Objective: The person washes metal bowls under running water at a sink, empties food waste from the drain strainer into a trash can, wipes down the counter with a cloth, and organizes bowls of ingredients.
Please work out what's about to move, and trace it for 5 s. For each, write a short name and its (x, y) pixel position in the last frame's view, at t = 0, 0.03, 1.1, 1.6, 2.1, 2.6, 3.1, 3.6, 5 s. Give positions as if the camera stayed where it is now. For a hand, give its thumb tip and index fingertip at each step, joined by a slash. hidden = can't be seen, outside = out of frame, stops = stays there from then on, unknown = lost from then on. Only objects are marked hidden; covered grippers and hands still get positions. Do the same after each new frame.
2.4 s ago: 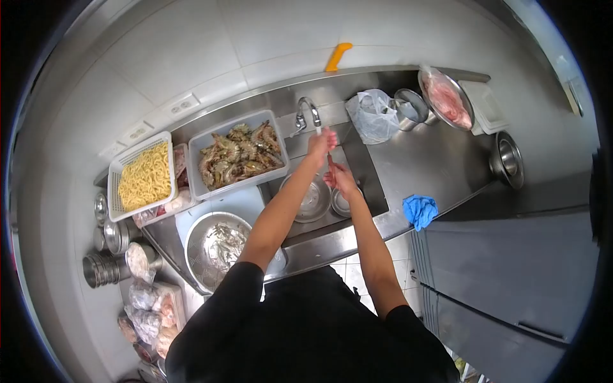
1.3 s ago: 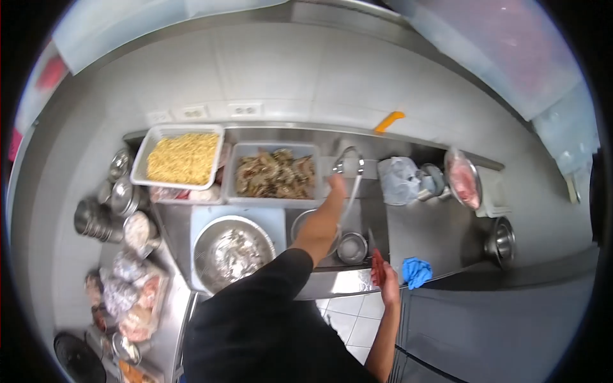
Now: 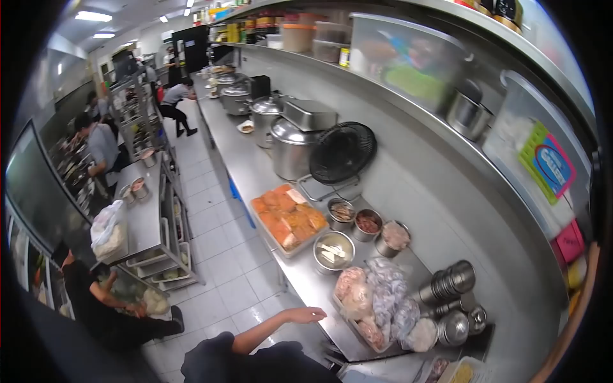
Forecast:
gray food waste bin: hidden hidden hidden hidden hidden hidden hidden (328, 330) (282, 345)
left hand: (323, 319)/(326, 317) (320, 318)/(322, 316) (262, 320)/(263, 317) (213, 351)/(216, 349) (198, 359)/(201, 359) (288, 320)/(290, 320) (296, 295)/(293, 299) (281, 306)/(280, 310) (195, 360)/(197, 362)

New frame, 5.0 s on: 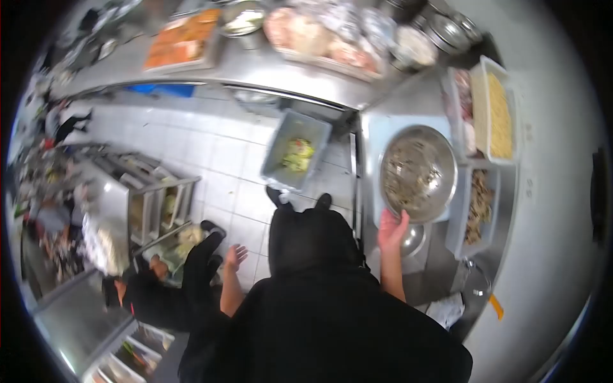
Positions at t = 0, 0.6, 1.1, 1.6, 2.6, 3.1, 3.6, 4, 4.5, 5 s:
large perforated steel bowl: (419, 174) (332, 161) (301, 152) (300, 145) (280, 148) (276, 157) (285, 157) (274, 159) (285, 152) (265, 156)
left hand: (234, 245)/(239, 244) (232, 278)/(235, 278) (242, 284)/(245, 283) (262, 312)/(266, 313) (236, 296)/(239, 296) (234, 294)/(239, 297) (256, 188)/(257, 187) (267, 184)/(267, 179) (250, 170)/(246, 165) (261, 190)/(258, 176)
right hand: (403, 212)/(396, 207) (355, 205)/(352, 197) (306, 154)/(315, 149) (310, 146)/(317, 133) (293, 152)/(294, 144) (289, 161)/(291, 158) (305, 170)/(306, 169) (293, 164)/(298, 151) (301, 168)/(310, 146) (278, 173)/(283, 152)

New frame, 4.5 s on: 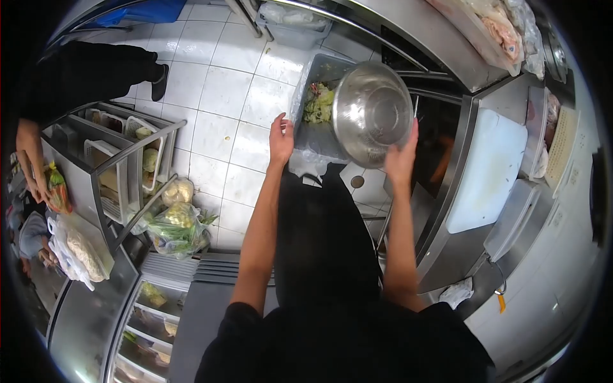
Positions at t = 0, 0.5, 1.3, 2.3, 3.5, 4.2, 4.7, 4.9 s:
large perforated steel bowl: (374, 115) (324, 107) (415, 198) (460, 278) (450, 267) (445, 254) (462, 277) (450, 281)
blue-green sponge: hidden hidden hidden (451, 329) (450, 320) (444, 331) (443, 270) (470, 275)
left hand: (292, 123)/(281, 113) (295, 146)/(290, 125) (323, 132)/(318, 116) (461, 275)/(455, 269) (460, 258)/(471, 257) (456, 250)/(453, 235) (468, 278)/(478, 260) (459, 279)/(466, 265)
right hand: (397, 146)/(420, 120) (337, 133)/(353, 106) (403, 257)/(410, 244) (471, 292)/(471, 290) (448, 315)/(446, 321) (445, 325)/(441, 325) (436, 262)/(441, 254) (461, 262)/(465, 265)

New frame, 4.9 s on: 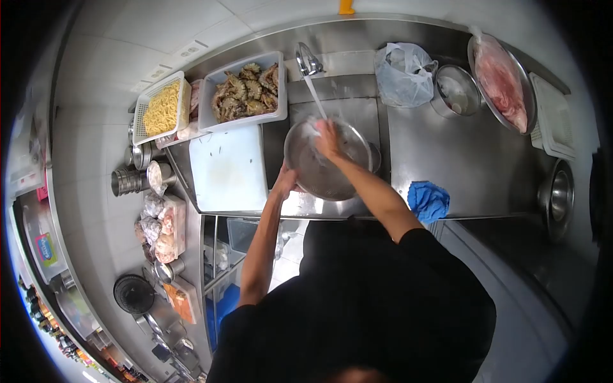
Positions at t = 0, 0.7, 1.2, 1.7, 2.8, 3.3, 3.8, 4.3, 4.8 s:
large perforated steel bowl: (329, 159) (318, 135) (324, 142) (337, 147) (329, 123) (332, 120) (331, 137) (334, 139) (351, 137)
blue-green sponge: (314, 127) (309, 162) (325, 171) (340, 99) (450, 89) (457, 93) stops
left hand: (300, 172)/(296, 154) (295, 158)/(287, 137) (297, 157)/(299, 146) (316, 132)/(322, 139) (322, 109)/(324, 106) (324, 106)/(319, 104) (309, 156)/(304, 146) (308, 159)/(310, 154) (323, 130)/(316, 128)
right hand: (318, 136)/(319, 127) (310, 168)/(305, 158) (331, 180)/(324, 163) (334, 115)/(334, 96) (443, 88)/(454, 87) (341, 111)/(344, 106) (321, 116)/(318, 114) (369, 123)/(374, 129) (380, 126)/(384, 127)

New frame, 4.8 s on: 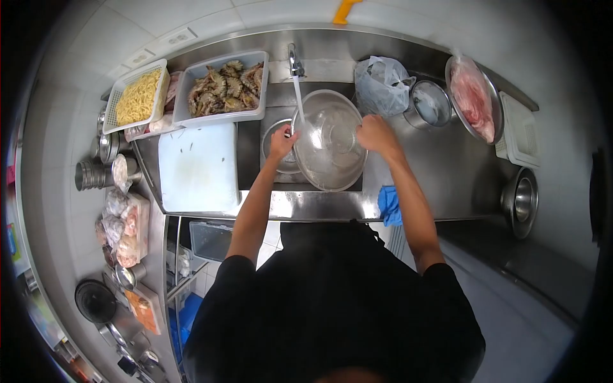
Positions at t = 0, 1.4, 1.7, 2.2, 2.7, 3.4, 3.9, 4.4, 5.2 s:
large perforated steel bowl: (329, 140) (387, 155) (413, 167) (442, 146) (515, 176) (521, 205) stops
medium steel bowl: (281, 146) (281, 146) (281, 146) (281, 146) (281, 146) (281, 146) (286, 147) (303, 136) (299, 130)
left hand: (300, 133)/(293, 131) (306, 123)/(312, 127) (354, 161)/(365, 162) (414, 169)/(411, 159) (514, 181)/(510, 169) (454, 165)/(453, 175) (276, 162)/(276, 164) (297, 159)/(296, 167) (294, 141)/(281, 135)
right hand: (361, 130)/(364, 131) (405, 208)/(422, 196) (407, 222)/(408, 216) (530, 206)/(530, 216) (523, 208)/(519, 205) (544, 166)/(541, 160) (408, 103)/(405, 96) (429, 99)/(428, 91) (415, 110)/(415, 97)

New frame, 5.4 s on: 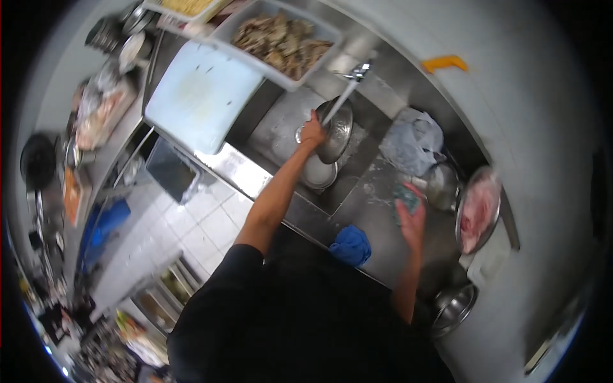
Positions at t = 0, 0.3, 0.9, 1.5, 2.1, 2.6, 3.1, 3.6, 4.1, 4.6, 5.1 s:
medium steel bowl: (332, 129) (322, 146) (297, 145) (294, 143) (307, 157) (301, 141) (324, 138) (338, 126) (341, 123) (340, 124) (333, 126)
blue-green sponge: (405, 199) (380, 214) (320, 157) (264, 136) (336, 129) (333, 159) (421, 189) (439, 191) stops
left hand: (321, 132)/(311, 110) (305, 148)/(324, 131) (269, 158)/(274, 134) (261, 152)/(268, 138) (297, 141)/(295, 147) (279, 124)/(282, 137) (327, 123)/(328, 123) (352, 111)/(340, 111) (327, 119)/(326, 118) (325, 126)/(332, 105) (315, 105)/(314, 113)
right hand: (400, 202)/(407, 188) (380, 200)/(377, 195) (308, 161)/(312, 153) (263, 147)/(271, 131) (322, 139)/(334, 126) (334, 148)/(331, 147) (415, 179)/(421, 183) (367, 133)/(377, 127) (336, 119)/(334, 123) (347, 100)/(344, 93) (351, 126)/(352, 128)

